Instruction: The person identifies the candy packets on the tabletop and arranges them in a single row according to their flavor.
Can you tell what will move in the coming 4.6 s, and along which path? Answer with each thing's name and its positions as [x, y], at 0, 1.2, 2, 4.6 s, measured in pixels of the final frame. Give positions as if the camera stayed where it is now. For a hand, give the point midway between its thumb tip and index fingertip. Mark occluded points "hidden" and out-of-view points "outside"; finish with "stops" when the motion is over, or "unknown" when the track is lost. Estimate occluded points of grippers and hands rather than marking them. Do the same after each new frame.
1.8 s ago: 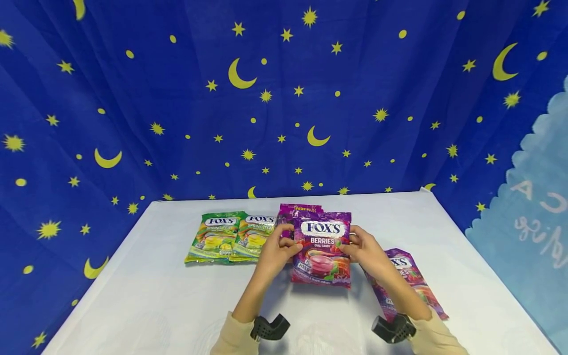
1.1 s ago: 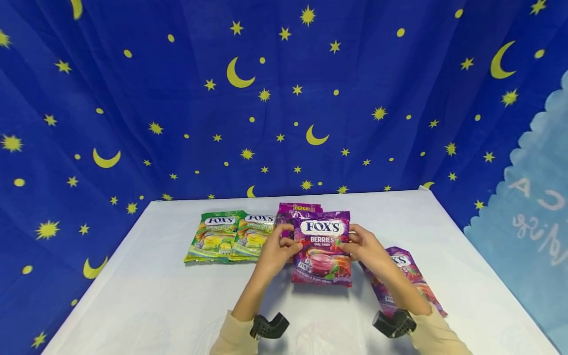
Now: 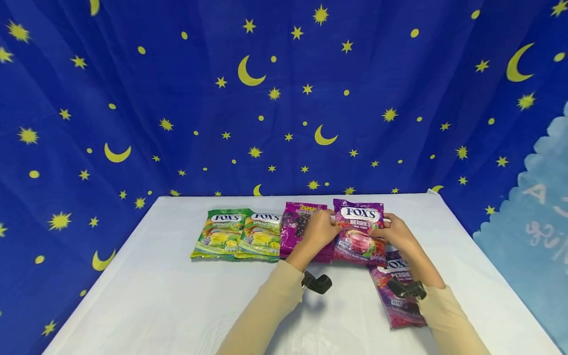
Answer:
purple Fox's berries candy packet: [400, 287] [400, 287] [400, 287] [395, 313]
left hand: [336, 220] [334, 233] [344, 237] [363, 296]
right hand: [374, 224] [366, 232] [367, 232] unknown

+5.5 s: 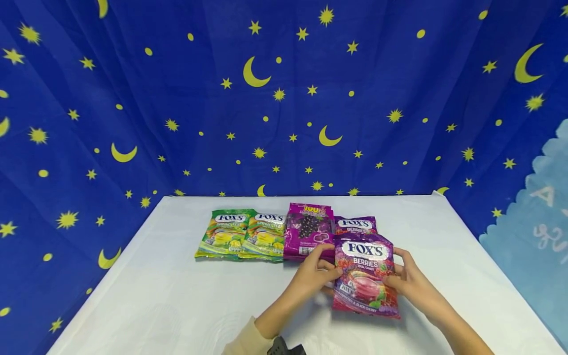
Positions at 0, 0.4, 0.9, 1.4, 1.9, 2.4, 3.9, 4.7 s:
purple Fox's berries candy packet: [366, 275] [348, 255] [341, 246] stops
left hand: [338, 259] [321, 243] [312, 233] [313, 234] [312, 234] [313, 232] [313, 233] [318, 239]
right hand: [384, 263] [368, 245] [361, 234] [364, 234] [364, 234] [363, 234] [363, 233] [363, 239]

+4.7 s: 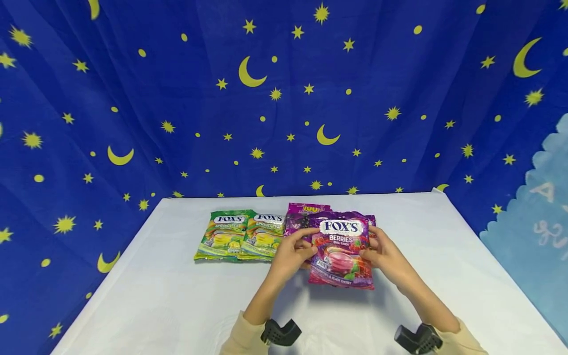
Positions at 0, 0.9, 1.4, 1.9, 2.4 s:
purple Fox's berries candy packet: [341, 249] [383, 239] [393, 234] [405, 237] [406, 239]
left hand: [317, 239] [359, 234] [371, 234] [380, 238] [383, 241]
right hand: [363, 238] [403, 238] [412, 232] [427, 234] [427, 237]

